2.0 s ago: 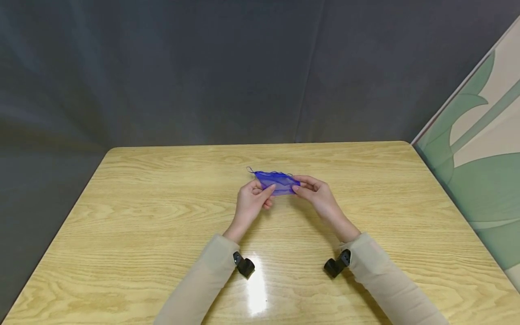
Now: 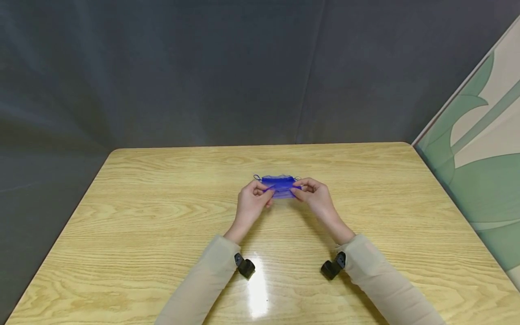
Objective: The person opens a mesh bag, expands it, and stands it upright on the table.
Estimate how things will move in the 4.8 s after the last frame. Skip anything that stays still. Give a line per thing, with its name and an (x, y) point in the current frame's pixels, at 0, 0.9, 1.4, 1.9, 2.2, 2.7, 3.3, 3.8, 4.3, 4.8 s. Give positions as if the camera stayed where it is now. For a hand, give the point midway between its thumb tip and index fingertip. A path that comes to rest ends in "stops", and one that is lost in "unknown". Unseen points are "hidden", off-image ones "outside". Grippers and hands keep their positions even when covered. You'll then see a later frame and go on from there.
left hand: (277, 191) (281, 189) (279, 189) (276, 188) (279, 186) (275, 191) (275, 185) (273, 183) (275, 182) (271, 181)
right hand: (299, 188) (302, 188) (301, 189) (302, 188) (304, 184) (302, 185) (303, 182) stops

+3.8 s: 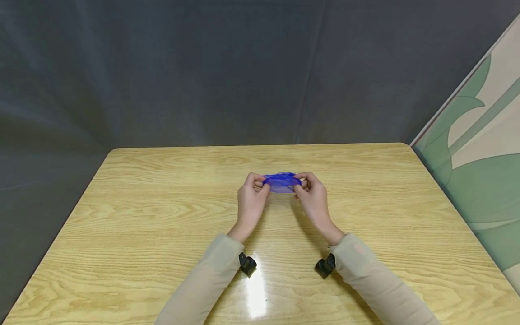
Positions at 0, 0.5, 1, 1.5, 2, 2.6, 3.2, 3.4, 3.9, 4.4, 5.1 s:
blue mesh drawstring bag: (281, 182) (282, 179) (281, 182) (279, 178) (282, 175) (279, 181) (279, 175) (279, 175) (276, 172) (268, 165) (272, 163)
right hand: (301, 182) (302, 178) (301, 180) (299, 178) (302, 176) (300, 177) (299, 178) (300, 176) (297, 175) (291, 187) (292, 181)

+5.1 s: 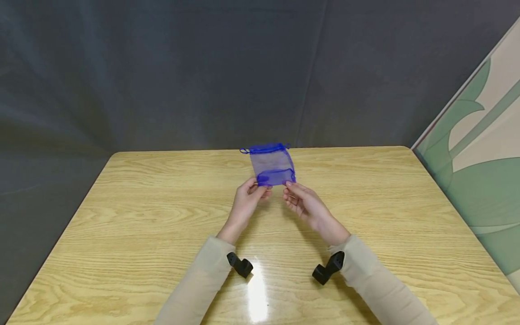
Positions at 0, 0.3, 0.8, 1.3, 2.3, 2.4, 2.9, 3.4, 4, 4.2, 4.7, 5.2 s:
blue mesh drawstring bag: (273, 166) (276, 165) (274, 167) (270, 177) (270, 177) (272, 177) (275, 178) (277, 178) (277, 179) (278, 182) stops

